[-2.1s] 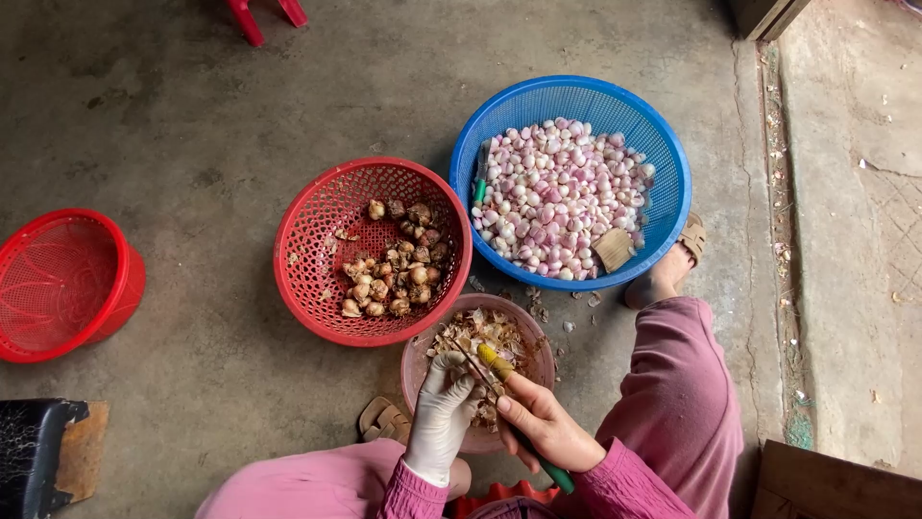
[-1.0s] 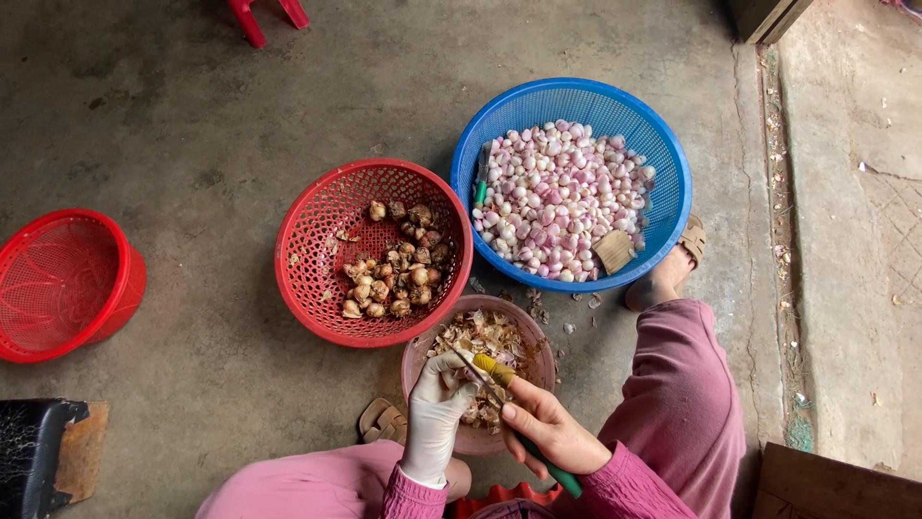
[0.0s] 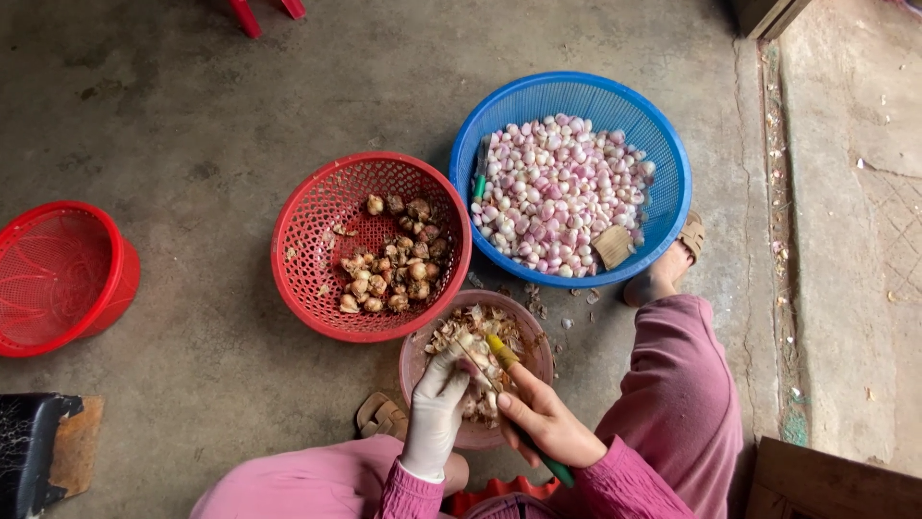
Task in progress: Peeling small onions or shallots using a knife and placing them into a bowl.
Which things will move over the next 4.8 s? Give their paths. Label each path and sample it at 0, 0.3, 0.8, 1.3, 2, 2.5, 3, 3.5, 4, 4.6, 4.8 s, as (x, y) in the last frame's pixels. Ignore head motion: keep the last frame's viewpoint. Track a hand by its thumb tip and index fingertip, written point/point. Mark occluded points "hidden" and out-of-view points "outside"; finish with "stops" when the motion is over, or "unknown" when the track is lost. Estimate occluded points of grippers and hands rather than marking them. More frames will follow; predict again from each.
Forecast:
green-handled knife: (509, 408) (522, 410) (556, 412) (580, 407) (500, 433) (542, 380) (555, 344) (500, 397) (483, 416) (495, 406) (487, 387)
small pale shallot: hidden hidden hidden (485, 400) (468, 393) hidden hidden hidden hidden hidden hidden
round shallot: hidden hidden hidden hidden hidden hidden (401, 272) (404, 308) (434, 375) (438, 398) (440, 386)
left hand: (467, 373)/(466, 338) (464, 374)/(471, 354) (493, 308)/(481, 272) (486, 405)/(488, 406) (457, 398)/(453, 391) (451, 396)/(451, 370) (405, 275)/(403, 269) (408, 312)/(409, 289) (442, 390)/(433, 359) (447, 410)/(435, 387) (444, 401)/(441, 373)
right hand: (502, 397)/(489, 352) (520, 392)/(495, 368) (550, 419)/(528, 370) (576, 413)/(555, 366) (486, 429)/(472, 384) (533, 345)/(517, 302) (553, 311)/(537, 324) (488, 370)/(473, 336) (473, 400)/(451, 373) (482, 399)/(477, 363) (489, 392)/(478, 361)

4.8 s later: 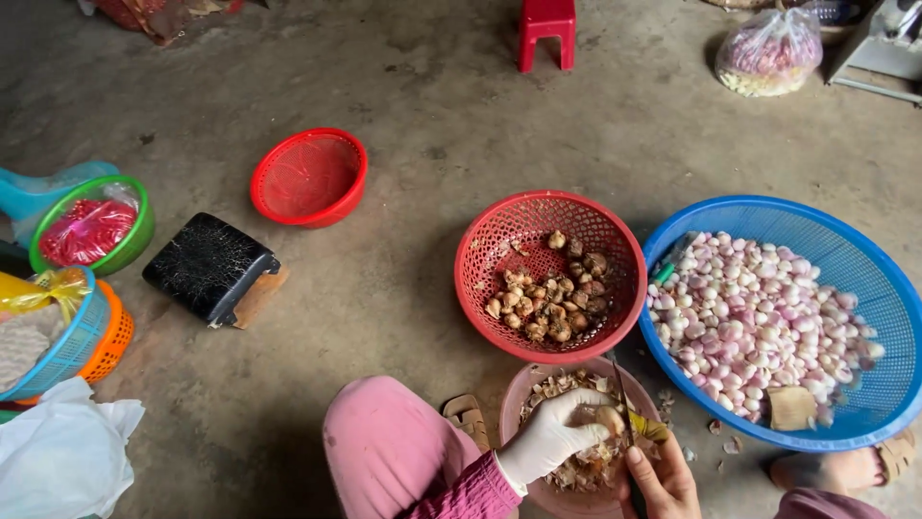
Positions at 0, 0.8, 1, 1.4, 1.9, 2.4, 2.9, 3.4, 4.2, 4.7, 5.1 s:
green-handled knife: (631, 450) (618, 464) (620, 467) (653, 477) (626, 464) (622, 460) (627, 456) (621, 456) (623, 454) (632, 483) (649, 468)
round shallot: (606, 421) (588, 395) (587, 406) (591, 394) (587, 412) (585, 410) (586, 411) (585, 407) (588, 420) (593, 409) (601, 414)
left hand: (604, 435)/(612, 410) (581, 398)/(589, 378) (590, 418)/(592, 394) (585, 406)/(591, 379) (591, 417)/(602, 388) (592, 427)/(599, 395) (597, 430)/(601, 401) (600, 428)/(600, 398) (600, 441)/(601, 413) (596, 425)/(601, 396) (588, 413)/(603, 394)
right hand: (632, 456)/(632, 422) (610, 459)/(609, 420) (612, 452)/(606, 419) (641, 456)/(652, 410) (615, 468)/(613, 420) (613, 467)/(612, 419) (618, 460)/(620, 417) (612, 460)/(616, 414) (615, 457)/(614, 470) (628, 453)/(610, 429) (648, 443)/(638, 428)

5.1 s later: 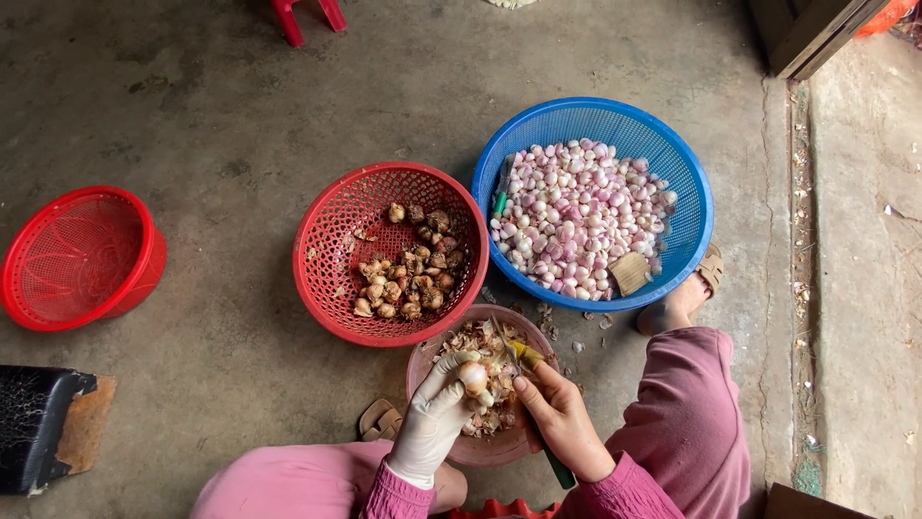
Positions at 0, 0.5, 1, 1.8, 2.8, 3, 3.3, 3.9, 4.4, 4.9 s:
green-handled knife: (530, 401) (513, 425) (520, 422) (501, 410) (516, 421) (516, 424) (513, 426) (528, 407) (508, 427) (525, 409)
left hand: (461, 382)/(469, 356) (473, 387)/(477, 362) (467, 388)/(474, 369) (466, 387)/(467, 374) (465, 393)/(468, 364) (480, 399)/(469, 368) (480, 397)/(471, 370) (467, 386)/(467, 364) (465, 393)/(464, 373) (454, 381)/(462, 368)
right hand: (521, 380)/(511, 369) (500, 418)/(486, 369) (512, 409)/(486, 392) (494, 422)/(502, 429) (510, 406)/(488, 377) (510, 407)/(488, 386) (510, 412)/(487, 374) (521, 389)/(505, 386) (503, 419)/(480, 385) (519, 392)/(497, 374)

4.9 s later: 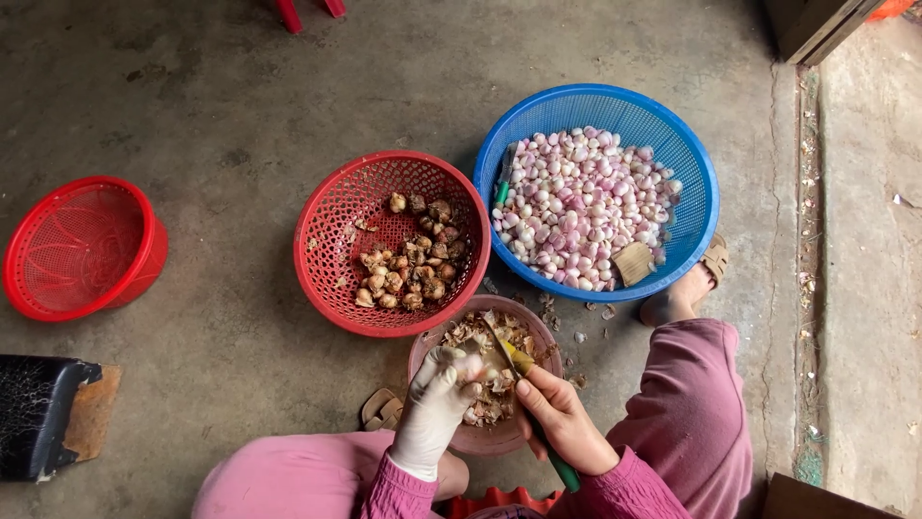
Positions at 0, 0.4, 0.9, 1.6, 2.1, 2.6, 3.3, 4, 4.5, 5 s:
green-handled knife: (527, 402) (511, 420) (518, 417) (506, 399) (528, 409) (519, 426) outside (507, 358) (509, 310) (516, 332)
round shallot: (468, 369) (452, 366) (470, 357) (465, 371) (480, 373) (472, 385) (462, 476) hidden hidden hidden
brown-skinned shallot: hidden hidden hidden hidden hidden hidden hidden hidden (411, 219) (446, 265)
left hand: (455, 373)/(463, 360) (432, 357)/(454, 341) (461, 368)/(464, 349) (480, 381)/(465, 358) (470, 380)/(476, 361) (468, 396)/(471, 359) (458, 485)/(474, 445) (391, 206)/(398, 200) (407, 222)/(407, 220) (446, 279)/(443, 245)
right hand: (521, 385)/(499, 367) (512, 423)/(482, 408) (503, 403)/(493, 356) (498, 405)/(486, 360) (517, 387)/(501, 357) (512, 415)/(488, 387) (565, 490)/(559, 419) (505, 378)/(491, 336) (508, 292)/(489, 276) (500, 321)/(492, 275)

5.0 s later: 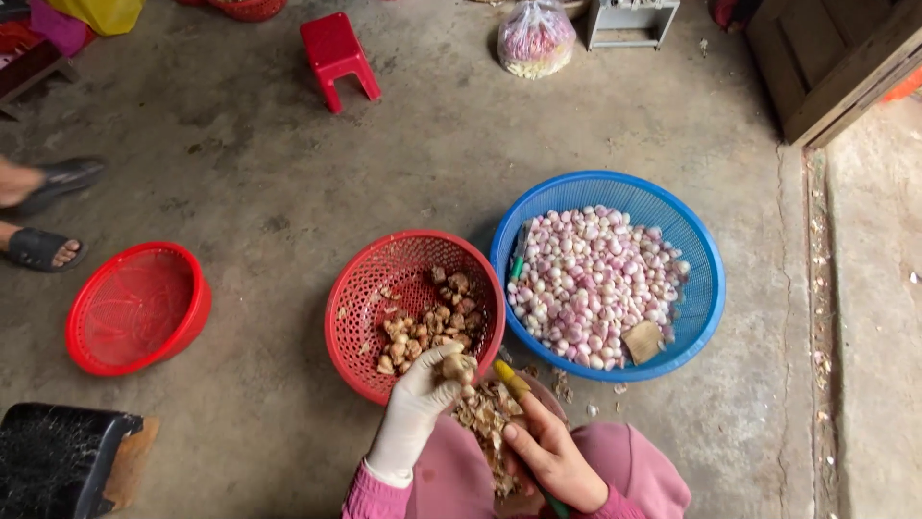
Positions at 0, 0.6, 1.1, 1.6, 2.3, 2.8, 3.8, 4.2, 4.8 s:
green-handled knife: (526, 438) (518, 493) (524, 506) (523, 505) (532, 492) (511, 486) (519, 492) (517, 487) (558, 502)
brown-skinned shallot: (458, 368) (483, 448) (488, 456) (484, 471) (494, 456) (485, 447) (483, 452) (486, 454) (477, 449)
left hand: (458, 384)/(456, 346) (496, 471)/(488, 425) (494, 481)/(498, 427) (496, 489)/(511, 446) (503, 471)/(497, 435) (493, 467)/(477, 424) (492, 471)/(477, 433) (500, 476)/(481, 436) (473, 461)/(477, 423)
right hand: (509, 427)/(503, 376) (522, 509)/(504, 448) outside/(504, 465) outside/(505, 478) (532, 474)/(503, 440) (511, 503)/(506, 438) (518, 504)/(504, 443) (514, 499)/(504, 451) (538, 475)/(525, 446)

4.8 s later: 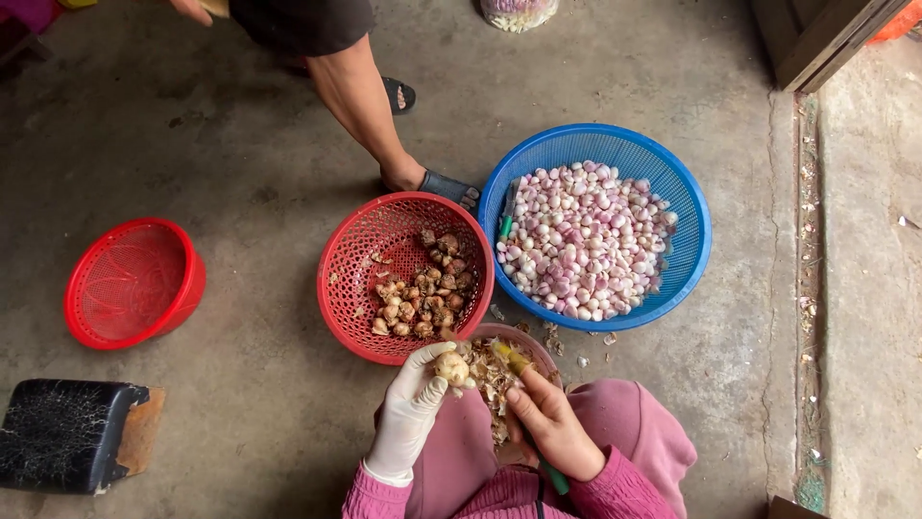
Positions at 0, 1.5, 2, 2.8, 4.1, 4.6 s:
green-handled knife: (529, 418) (486, 397) (520, 412) (484, 407) (512, 416) (494, 413)
brown-skinned shallot: (451, 369) (458, 378) (453, 371) (444, 377) (450, 376) (454, 390)
left hand: (447, 378)/(451, 348) (472, 398)/(457, 365) (452, 380)/(454, 347) (460, 390)/(448, 364) (453, 391)/(451, 358) (459, 398)/(454, 370)
right hand: (510, 394)/(500, 371) (483, 411)/(472, 385) (505, 388)/(494, 351) (481, 422)/(468, 376) (499, 393)/(491, 351) (496, 411)/(475, 375)

